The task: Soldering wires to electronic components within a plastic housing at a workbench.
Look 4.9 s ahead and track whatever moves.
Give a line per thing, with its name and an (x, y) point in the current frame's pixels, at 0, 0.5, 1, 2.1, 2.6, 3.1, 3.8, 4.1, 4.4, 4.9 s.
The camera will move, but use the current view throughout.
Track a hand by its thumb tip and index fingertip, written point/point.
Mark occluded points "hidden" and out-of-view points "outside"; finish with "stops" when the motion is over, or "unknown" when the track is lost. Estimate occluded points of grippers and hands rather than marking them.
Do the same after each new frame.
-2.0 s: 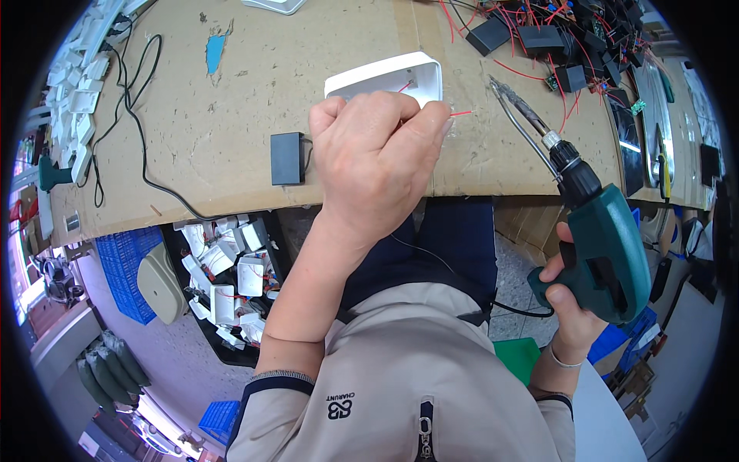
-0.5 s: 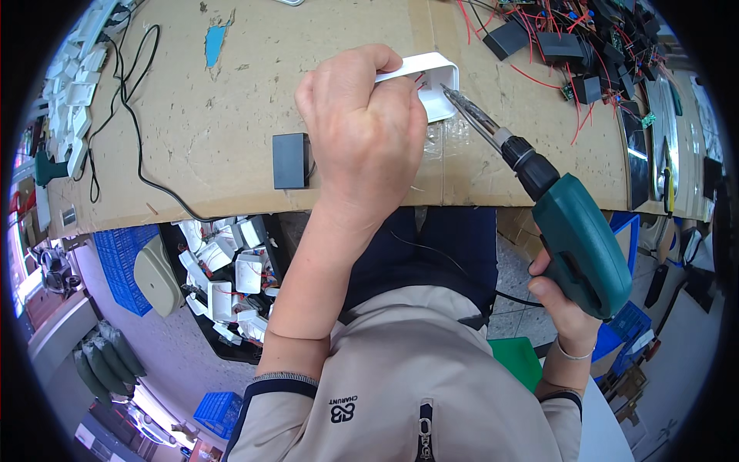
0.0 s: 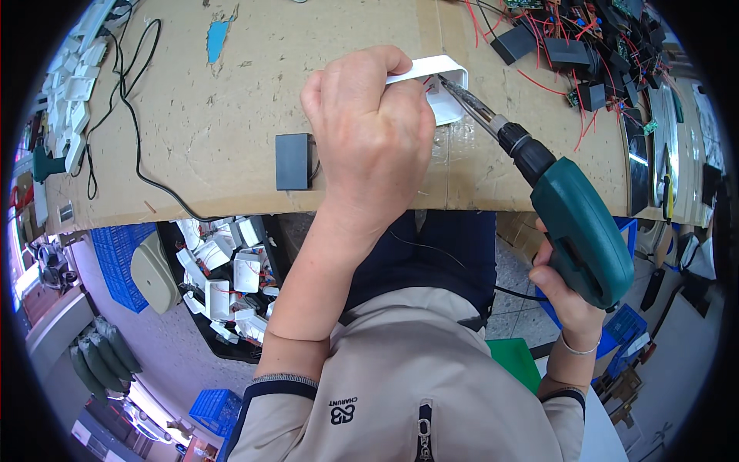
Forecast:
green soldering gun: (568, 206) (564, 199) (562, 198) (562, 195) (565, 201) (566, 207) (578, 226) (611, 247) (620, 243) (647, 249)
white plastic housing: (423, 84) (422, 85) (423, 85) (422, 85) (422, 84) (422, 83) (415, 80) (411, 81) (414, 96) (318, 82)
right hand: (527, 271)/(561, 207) (524, 268)/(556, 207) (530, 269)/(562, 206) (531, 268)/(565, 202) (531, 275)/(567, 209) (528, 279)/(564, 214) (530, 292)/(567, 227) (549, 310)/(593, 233) (564, 302)/(608, 227) (595, 290)/(630, 229)

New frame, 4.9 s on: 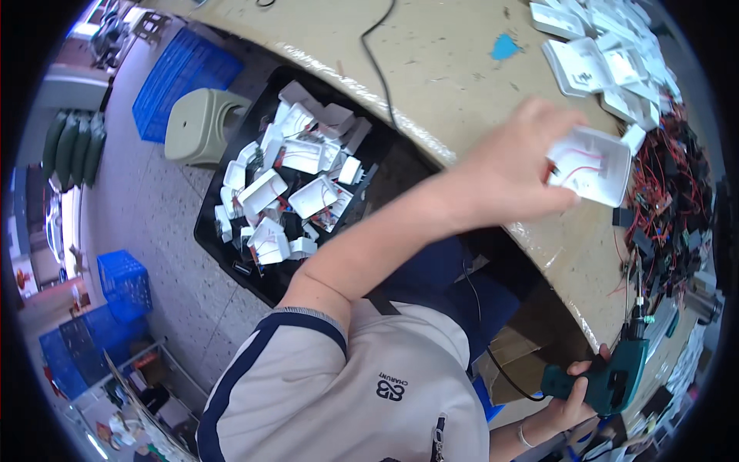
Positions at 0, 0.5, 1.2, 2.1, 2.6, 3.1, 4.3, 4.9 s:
green soldering gun: (624, 366) (623, 365) (596, 366) (592, 306) (613, 275) (642, 153) (621, 332) (619, 371)
white plastic housing: (587, 165) (292, 109) hidden hidden hidden hidden hidden hidden
left hand: (558, 194)/(572, 126) (282, 138)/(295, 91) (424, 266)/(446, 242) (537, 359)/(570, 326) (559, 335)/(604, 283) (583, 258)/(605, 176) (564, 356)/(592, 325) (614, 59)/(608, 36)
right hand: (585, 376)/(617, 354) (585, 374)/(620, 348) (562, 381)/(593, 353) (561, 359)/(576, 323) (545, 343)/(579, 325) (590, 352)/(587, 349) (569, 395)/(601, 333) (595, 396)/(614, 350)

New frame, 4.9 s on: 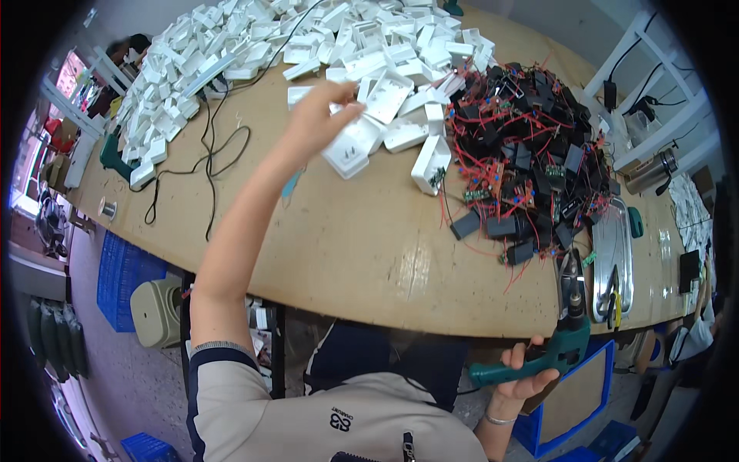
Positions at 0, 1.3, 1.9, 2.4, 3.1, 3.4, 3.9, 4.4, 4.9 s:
green soldering gun: (566, 342) (546, 300) (553, 290) (548, 295) (542, 298) (543, 297) (540, 309) (536, 299) (538, 299)
white plastic housing: hidden hidden hidden (288, 143) (407, 259) stops
black box component with red wires: hidden hidden hidden hidden hidden hidden hidden (262, 76) (282, 152)
left hand: (362, 111)/(353, 90) (356, 118)/(360, 99) (338, 126)/(348, 104) (297, 148)/(296, 128) (398, 253)/(388, 222) (388, 114)/(399, 100) (467, 56)/(471, 54) outside (347, 258)/(359, 252)
right hand: (551, 380)/(546, 330) (533, 332)/(524, 297) (538, 323)/(531, 290) (536, 323)/(527, 287) (531, 331)/(521, 294) (530, 332)/(519, 297) (530, 341)/(512, 306) (526, 332)/(507, 294) (524, 329)/(518, 278)

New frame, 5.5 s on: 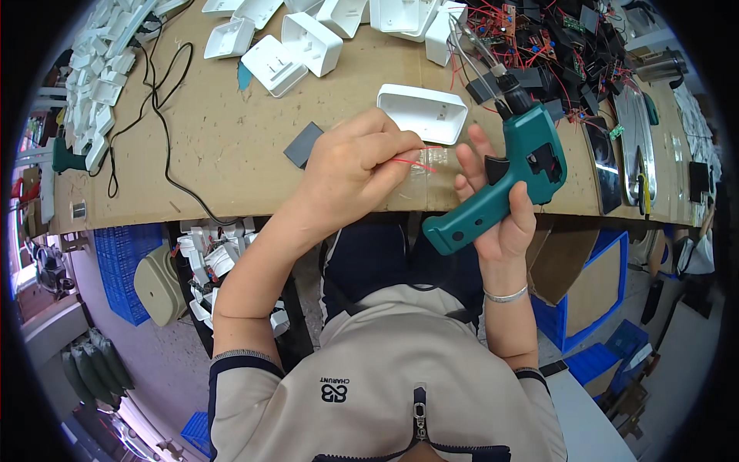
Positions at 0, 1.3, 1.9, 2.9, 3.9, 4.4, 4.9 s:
green soldering gun: (529, 150) (565, 251) (524, 260) (516, 254) (506, 243) (503, 231) (502, 229)
black box component with red wires: (305, 146) (311, 157) (316, 164) stops
left hand: (407, 160)/(416, 148) (416, 146)/(417, 140) (428, 126)/(425, 122) (428, 119)/(423, 114) (432, 117)/(425, 112) stops
right hand: (524, 183)/(502, 128) (521, 286)/(548, 235) (478, 301)/(515, 252) (471, 293)/(509, 245) (464, 277)/(505, 234) (460, 271)/(502, 226) (461, 271)/(500, 227)

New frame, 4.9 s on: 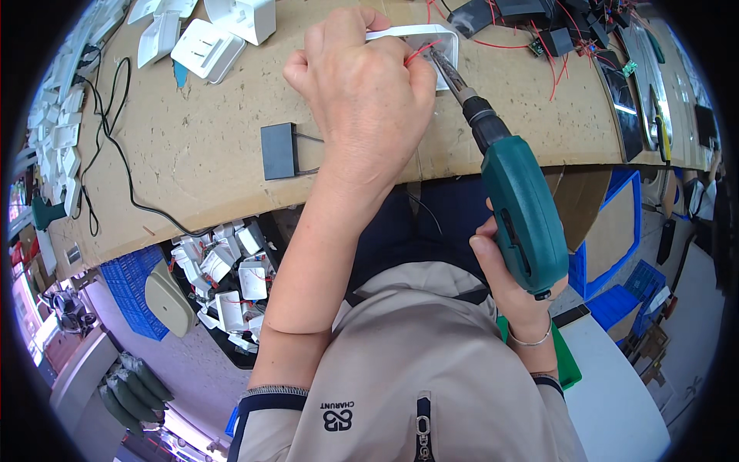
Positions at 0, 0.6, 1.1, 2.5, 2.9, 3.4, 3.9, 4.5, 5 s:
green soldering gun: (517, 191) (518, 194) (517, 187) (517, 188) (519, 194) (550, 235) (599, 223) (596, 215) (592, 228)
left hand: (414, 62)/(402, 58) (412, 61)/(400, 55) (414, 62)/(403, 56) (412, 58)/(406, 55) (414, 57)/(406, 54) (414, 59)/(405, 53) (411, 71)/(404, 60) (427, 88)/(427, 76) (412, 88)/(418, 84)
right hand: (473, 245)/(516, 188) (472, 251)/(517, 192) (473, 244)/(519, 185) (473, 245)/(518, 186) (475, 249)/(519, 192) (492, 267)/(529, 215) (549, 263)/(578, 201) (546, 255)/(576, 194) (540, 263)/(569, 201)

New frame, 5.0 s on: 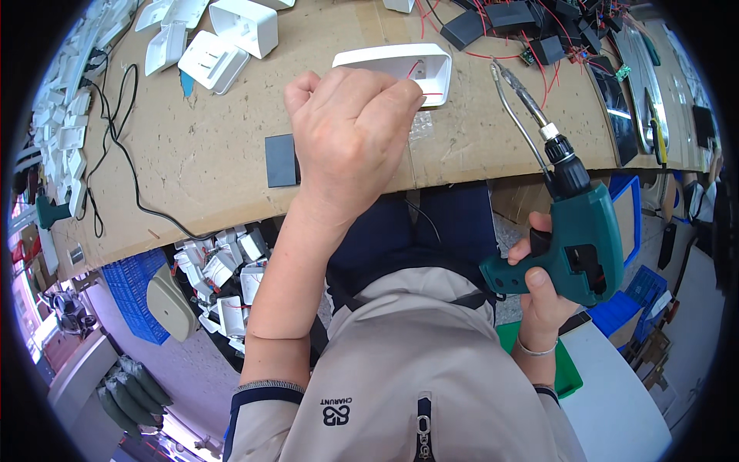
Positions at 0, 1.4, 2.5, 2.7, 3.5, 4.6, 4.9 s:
green soldering gun: (583, 231) (527, 241) (558, 265) (587, 195) (590, 179) (542, 211) (570, 238)
white plastic housing: (394, 70) (401, 79) (428, 82) (421, 83) (419, 69) (422, 68) (418, 74)
black box component with red wires: (282, 161) (278, 160) (288, 157) (285, 159) (296, 157) stops
left hand: (406, 100)/(411, 97) (392, 86)/(384, 86) (415, 81)/(407, 79) (424, 67)/(422, 57) (409, 75)/(399, 77) (414, 75)/(406, 75) (403, 82)/(394, 78)
right hand: (531, 267)/(560, 206) (475, 275)/(501, 231) (489, 303)/(520, 235) (558, 242)/(534, 149) (544, 227)/(554, 152) (498, 256)/(531, 207) (510, 276)/(542, 212)

